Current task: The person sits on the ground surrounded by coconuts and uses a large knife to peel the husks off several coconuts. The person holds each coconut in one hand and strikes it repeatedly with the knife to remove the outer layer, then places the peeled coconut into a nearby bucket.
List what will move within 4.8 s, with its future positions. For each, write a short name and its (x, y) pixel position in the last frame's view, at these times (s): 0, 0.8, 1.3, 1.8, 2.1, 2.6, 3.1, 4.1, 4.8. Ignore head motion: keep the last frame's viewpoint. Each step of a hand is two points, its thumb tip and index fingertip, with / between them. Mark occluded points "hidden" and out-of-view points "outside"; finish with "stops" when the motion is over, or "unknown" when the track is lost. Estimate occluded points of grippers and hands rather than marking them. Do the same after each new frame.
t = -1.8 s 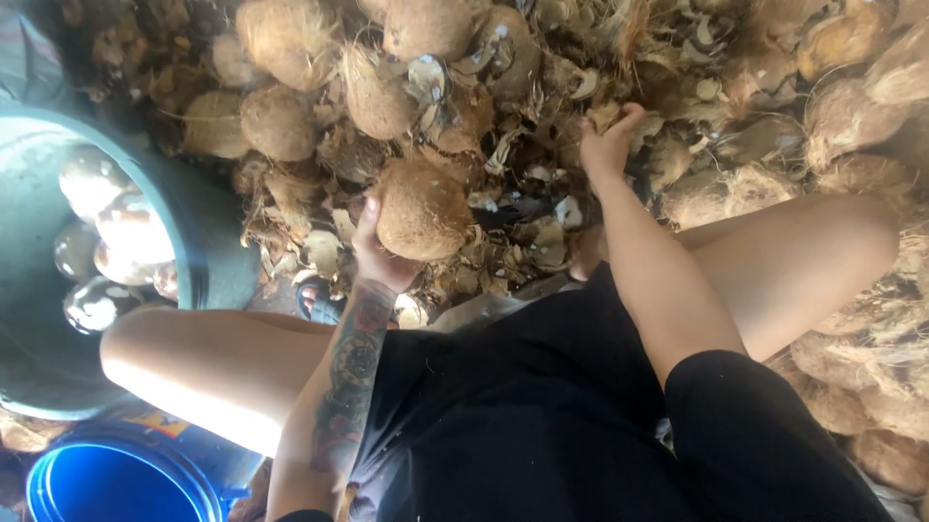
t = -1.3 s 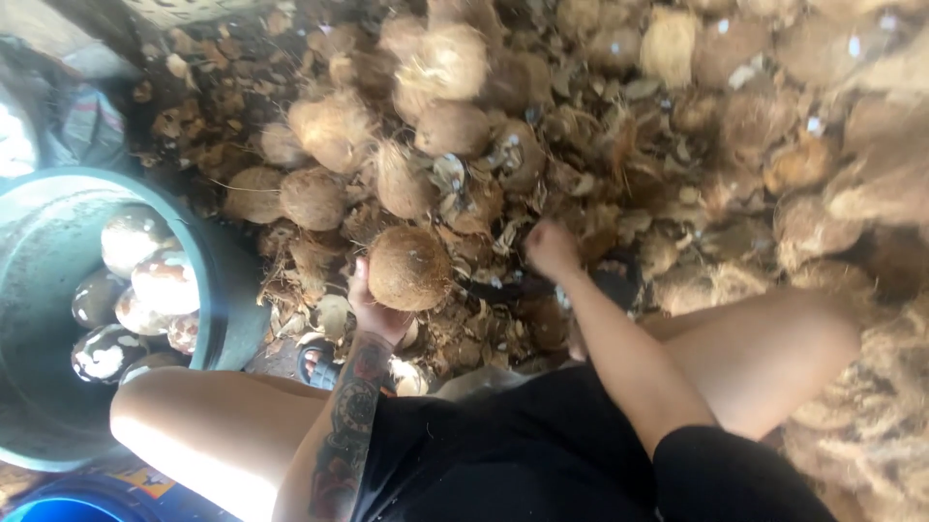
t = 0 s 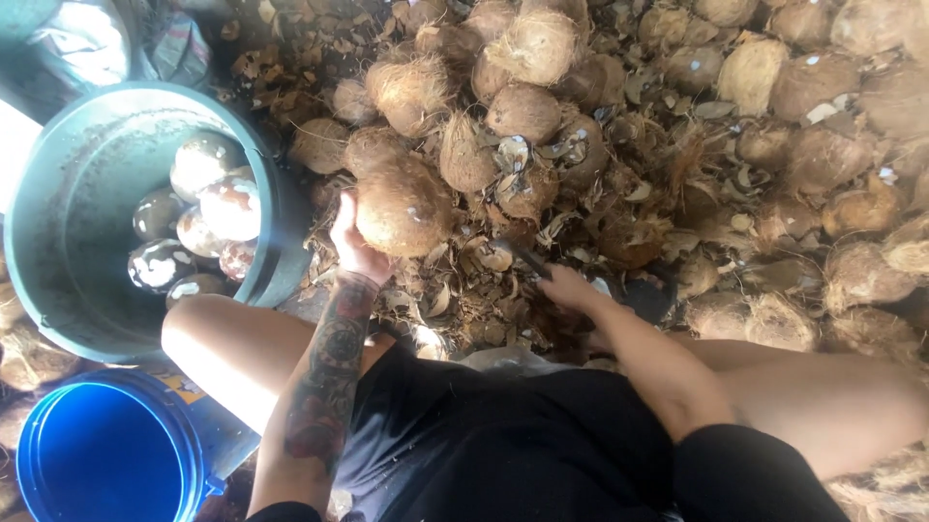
round brown coconut: (404, 207) (437, 237) (441, 237) (444, 246) (447, 245) (446, 242) (454, 243) (458, 243) (461, 250)
large knife with dark handle: (523, 257) (488, 283) (495, 288) (476, 281) (556, 291) (520, 243) (528, 252) (505, 261) (554, 280)
left hand: (335, 216)/(361, 204) (403, 217)/(431, 212) (413, 217)/(433, 211) (427, 226)/(438, 215) (425, 221)/(442, 217) (427, 214)/(441, 208) (441, 212)/(456, 210) (434, 217)/(452, 221) (443, 225)/(458, 223)
right hand: (534, 281)/(541, 275) (503, 348)/(504, 341) (507, 345)/(507, 346) (503, 347)/(505, 349) (503, 344)/(507, 358) (507, 316)/(504, 340) (502, 333)/(504, 357) (508, 338)/(508, 341) (507, 334)/(511, 342)

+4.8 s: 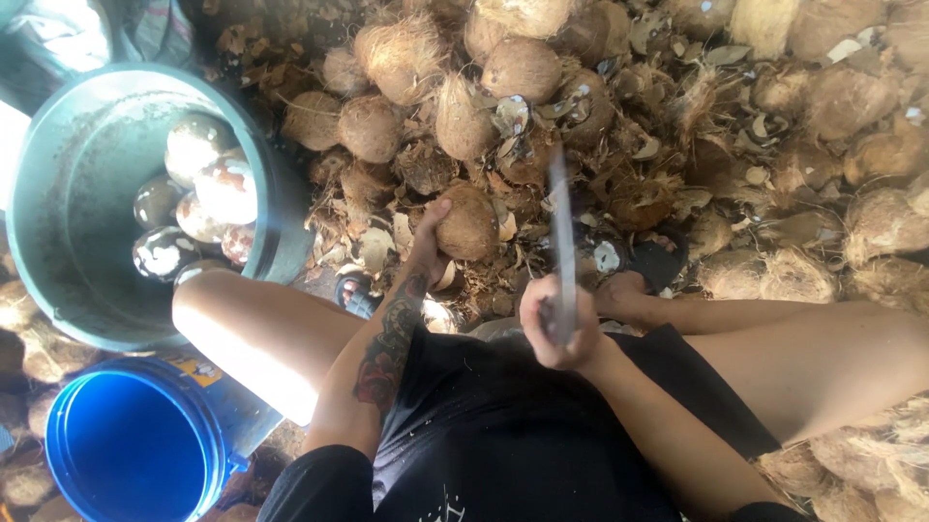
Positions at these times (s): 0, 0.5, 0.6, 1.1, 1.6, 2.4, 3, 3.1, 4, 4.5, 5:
round brown coconut: (466, 222) (460, 215) (460, 215) (460, 210) (454, 202) (453, 211) (438, 202) (436, 201) (441, 207) (455, 218) (452, 211)
large knife with dark handle: (562, 246) (535, 222) (529, 237) (562, 262) (573, 231) (496, 248) (536, 270) (482, 242) (535, 194) (498, 234) (524, 246)
left hand: (446, 197)/(462, 194) (428, 188)/(456, 187) (429, 189)/(454, 187) (429, 183)/(455, 179) (418, 176)/(452, 170) (419, 195)/(444, 187) (398, 191)/(425, 181) (397, 192)/(423, 179) (409, 179)/(444, 175) (438, 192)/(450, 185) (424, 185)/(452, 179)
right hand: (516, 305)/(521, 313) (525, 291)/(524, 312) (523, 292)/(525, 312) (519, 310)/(525, 329) (521, 310)/(520, 314) (508, 308)/(514, 313) (509, 300)/(505, 317) (501, 305)/(504, 303) (509, 276)/(518, 320) (505, 309)/(512, 324) (522, 308)/(525, 314)

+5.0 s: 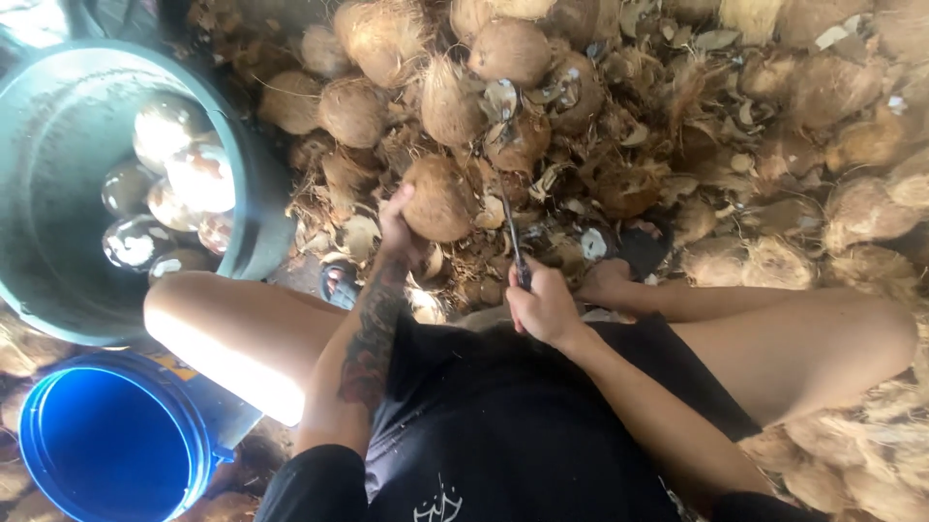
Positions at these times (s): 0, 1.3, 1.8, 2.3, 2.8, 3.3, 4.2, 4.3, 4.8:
large knife with dark handle: (512, 235) (619, 189) (523, 207) (517, 247) (493, 238) (514, 268) (629, 217) (636, 289) (491, 250)
left hand: (410, 172)/(438, 165) (406, 170)/(440, 179) (397, 159)/(429, 156) (376, 162)/(417, 154) (383, 176)/(421, 169) (391, 165)/(426, 166) (416, 187)/(439, 194) (407, 177)/(434, 182) (416, 174)/(421, 154)
right hand: (511, 298)/(514, 305) (511, 290)/(521, 313) (508, 278)/(513, 303) (515, 303)/(518, 310) (509, 313)/(519, 327) (510, 300)/(507, 306) (519, 308)/(535, 314) (509, 305)/(519, 318) (484, 314)/(484, 313)

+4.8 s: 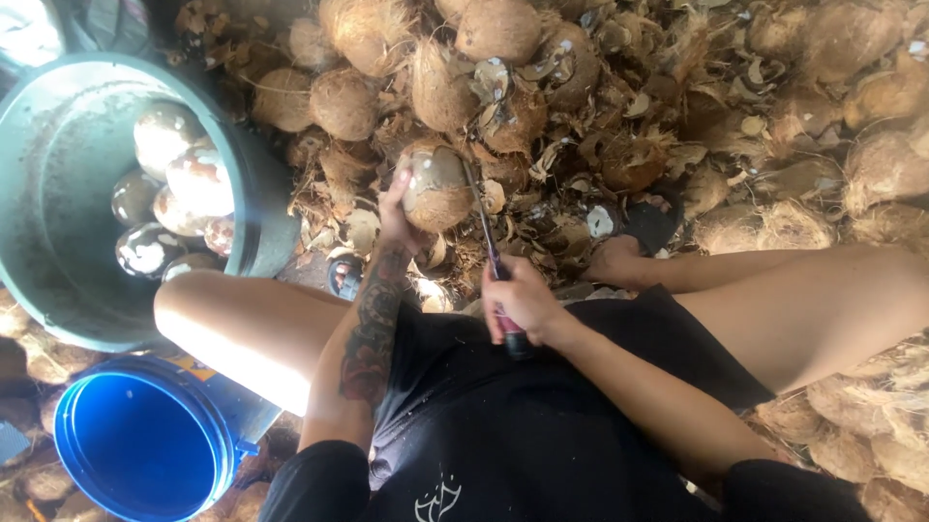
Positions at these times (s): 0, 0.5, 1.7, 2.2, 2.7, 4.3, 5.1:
round brown coconut: (436, 186) (429, 201) (407, 207) (412, 208) (425, 202) (428, 189) (433, 187)
large knife with dark handle: (486, 236) (735, 292) (523, 232) (513, 241) (510, 248) (558, 227) (488, 229)
left hand: (407, 163)/(413, 142) (388, 176)/(432, 168) (356, 174)/(397, 158) (373, 168)/(409, 158) (379, 170)/(408, 162) (393, 169)/(427, 168) (393, 165)/(428, 157)
right hand: (483, 301)/(483, 300) (529, 284)/(542, 293) (529, 284)/(535, 295) (517, 291)/(523, 307) (503, 294)/(510, 304) (538, 308)/(542, 300) (495, 300)/(505, 312)

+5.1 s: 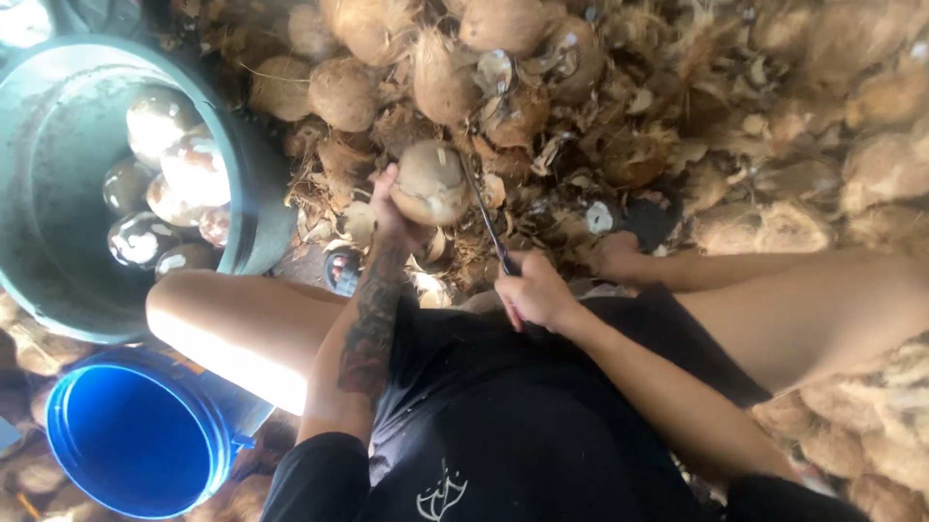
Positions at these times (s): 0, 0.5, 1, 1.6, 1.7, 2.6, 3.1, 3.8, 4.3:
round brown coconut: (431, 183) (422, 190) (418, 190) (432, 183) (439, 186) (417, 180) (430, 195) (411, 187) (430, 199)
large knife with dark handle: (488, 225) (646, 300) (671, 268) (678, 183) (717, 330) (506, 211) (480, 230) (520, 248) (499, 224)
left hand: (391, 161)/(426, 152) (383, 171)/(414, 166) (383, 163)/(416, 158) (393, 153)/(430, 149) (410, 155)/(437, 157) (364, 156)/(412, 138) (413, 163)/(427, 157) (361, 154)/(401, 147) (401, 161)/(431, 160)
right hand: (495, 297)/(506, 309) (509, 286)/(511, 276) (502, 277)/(510, 286) (532, 276)/(540, 288) (527, 274)/(530, 276) (518, 279)/(526, 286) (505, 293)/(513, 299) (505, 285)/(507, 300) (515, 287)/(525, 298)

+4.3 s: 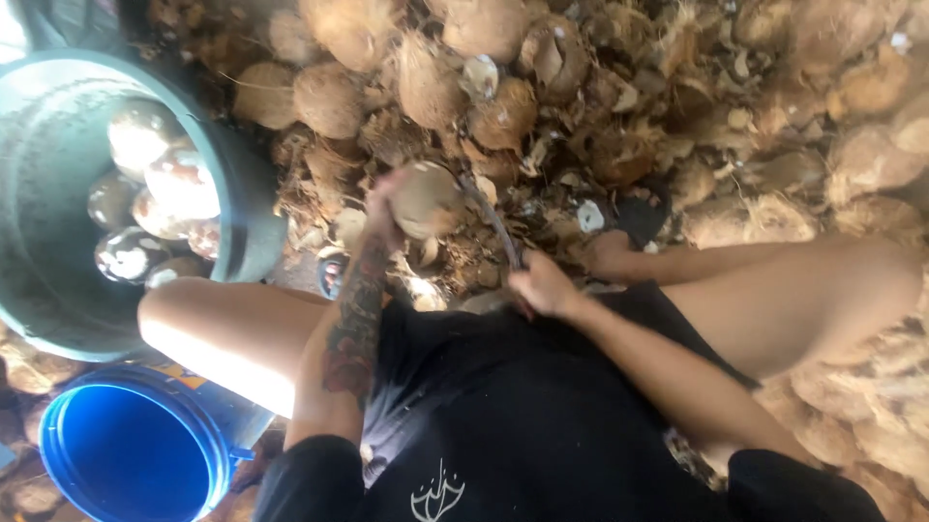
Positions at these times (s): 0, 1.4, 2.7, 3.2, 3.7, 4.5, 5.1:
round brown coconut: (425, 200) (424, 190) (426, 191) (428, 197) (402, 189) (426, 199) (418, 178)
large knife with dark handle: (495, 225) (500, 238) (492, 228) (481, 231) (707, 197) (487, 236) (615, 142)
left hand: (395, 163)/(426, 161) (394, 156)/(422, 147) (385, 170)/(412, 160) (408, 159)/(429, 161) (359, 165)/(398, 157) (392, 162)/(416, 163) (375, 157)/(410, 146)
right hand: (512, 287)/(523, 298) (510, 289)/(514, 297) (499, 285)/(506, 295) (499, 292)/(508, 304) (518, 288)/(525, 295) (491, 288)/(505, 309) (509, 281)/(515, 293)

